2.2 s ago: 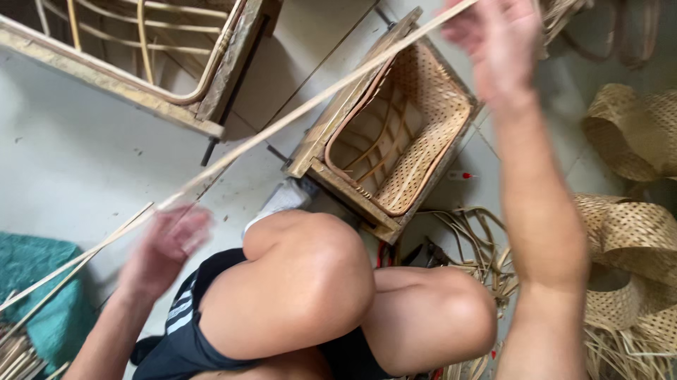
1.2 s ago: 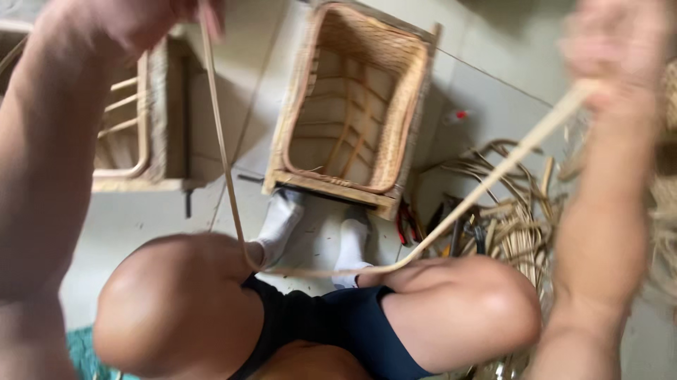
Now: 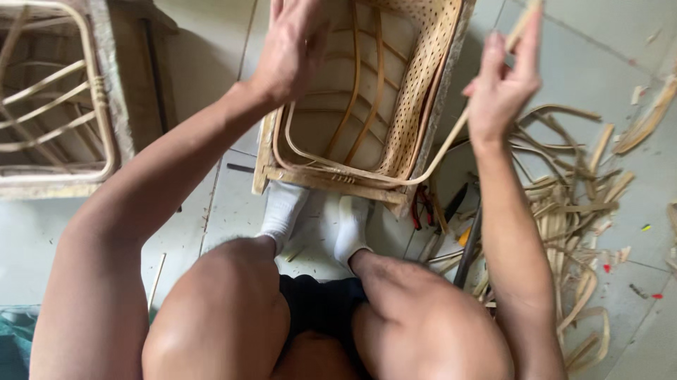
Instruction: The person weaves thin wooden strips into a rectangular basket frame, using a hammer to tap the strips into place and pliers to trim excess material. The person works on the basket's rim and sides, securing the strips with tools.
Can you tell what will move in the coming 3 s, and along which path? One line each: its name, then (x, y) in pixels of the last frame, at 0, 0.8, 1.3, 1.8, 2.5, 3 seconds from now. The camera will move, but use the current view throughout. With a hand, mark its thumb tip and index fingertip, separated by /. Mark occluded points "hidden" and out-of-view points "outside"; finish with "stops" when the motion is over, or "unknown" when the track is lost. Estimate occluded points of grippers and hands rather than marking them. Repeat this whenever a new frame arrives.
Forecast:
long thin rattan strip: (354, 172) (337, 183) (352, 195) (324, 186) (353, 174) (358, 176)
right hand: (495, 43)/(534, 8) (421, 70)/(443, 40) (422, 78)/(443, 50) (424, 77)/(441, 52) (444, 81)/(461, 44) (423, 76)/(482, 41)

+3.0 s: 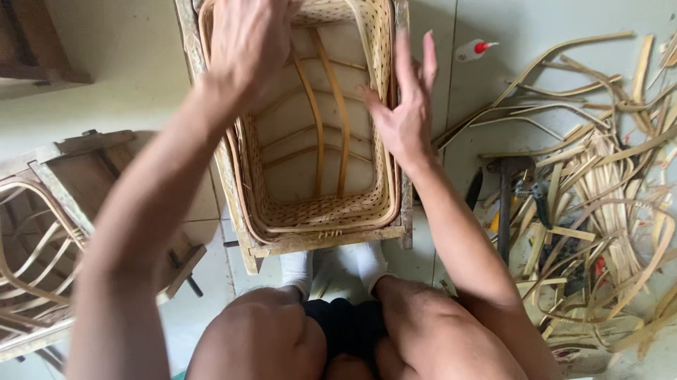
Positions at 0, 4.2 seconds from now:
long thin rattan strip: (326, 227) (325, 211)
left hand: outside (225, 71)/(188, 29)
right hand: (362, 87)/(406, 32) outside

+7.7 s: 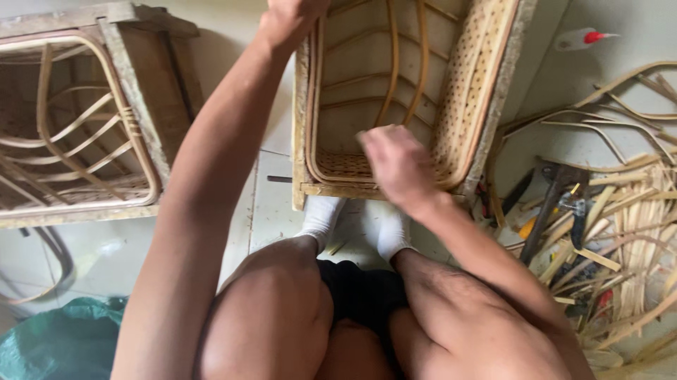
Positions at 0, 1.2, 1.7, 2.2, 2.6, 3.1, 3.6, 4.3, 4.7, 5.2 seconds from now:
long thin rattan strip: (360, 179) (369, 182) (367, 187) (365, 196) (371, 196) (372, 199) (381, 199) (381, 193) (383, 188) (375, 184)
right hand: (366, 147)/(367, 147) (439, 195)/(438, 181) (422, 201)/(419, 182) (415, 90)/(408, 58) outside outside outside outside outside (633, 203)/(636, 193)

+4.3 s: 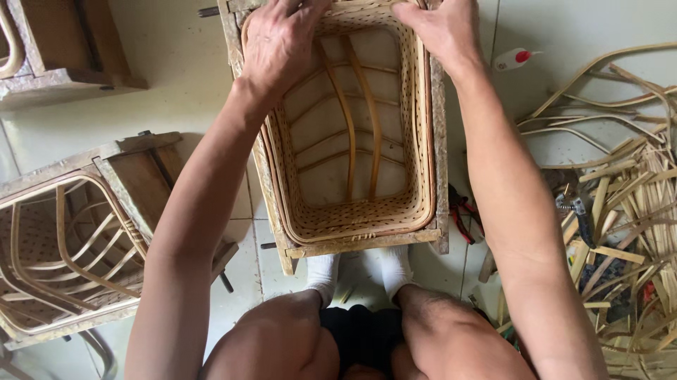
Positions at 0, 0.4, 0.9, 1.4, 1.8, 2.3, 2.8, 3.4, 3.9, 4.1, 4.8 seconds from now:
yellow and black handled cutting pliers: (572, 211) (572, 211) (572, 211) (572, 211) (570, 239) (430, 174) (349, 85) (349, 69) (402, 104) (572, 149) (568, 191)
left hand: (291, 12)/outside (315, 10)/(323, 4) (308, 16)/(326, 10) (305, 10)/(314, 1) (316, 10)/outside (313, 12)/outside (306, 28)/outside (312, 44)/outside (319, 10)/outside (312, 8)/outside (342, 21)/(333, 3)
right hand: (404, 11)/outside (471, 8)/(486, 3) (630, 181)/(630, 170) (517, 210)/(564, 201) (559, 242)/(573, 245) (425, 180)/(418, 159) (341, 108)/(342, 85) (340, 91)/(343, 72) (378, 123)/(377, 112) (535, 162)/(581, 144) (492, 122)/(485, 116)

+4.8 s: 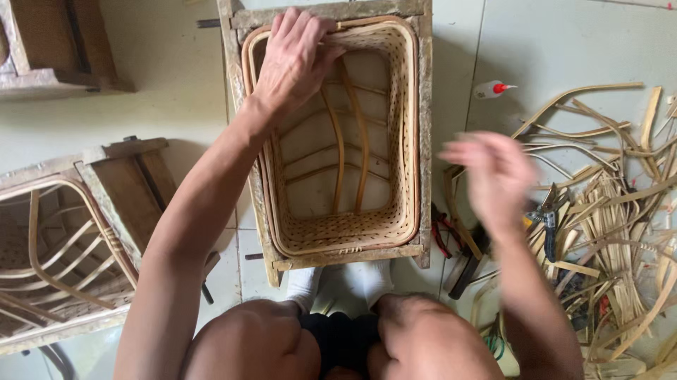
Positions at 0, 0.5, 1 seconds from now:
left hand: (336, 44)/(328, 27) (331, 46)/(325, 30) (334, 57)/(338, 46)
right hand: (475, 145)/(468, 139) (346, 34)/(350, 47) (349, 39)/(349, 39)

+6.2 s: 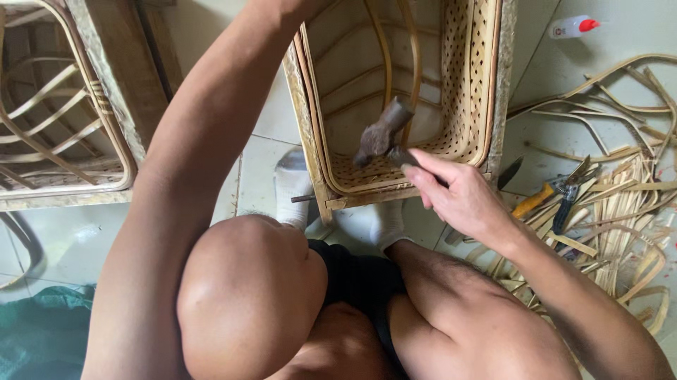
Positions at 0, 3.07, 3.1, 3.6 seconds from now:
dark metal hammer: (400, 154) (388, 221) (381, 224) (381, 203)
right hand: (412, 179)/(409, 153) (392, 233)/(391, 196) (386, 234)/(383, 198) (391, 208)/(388, 182)

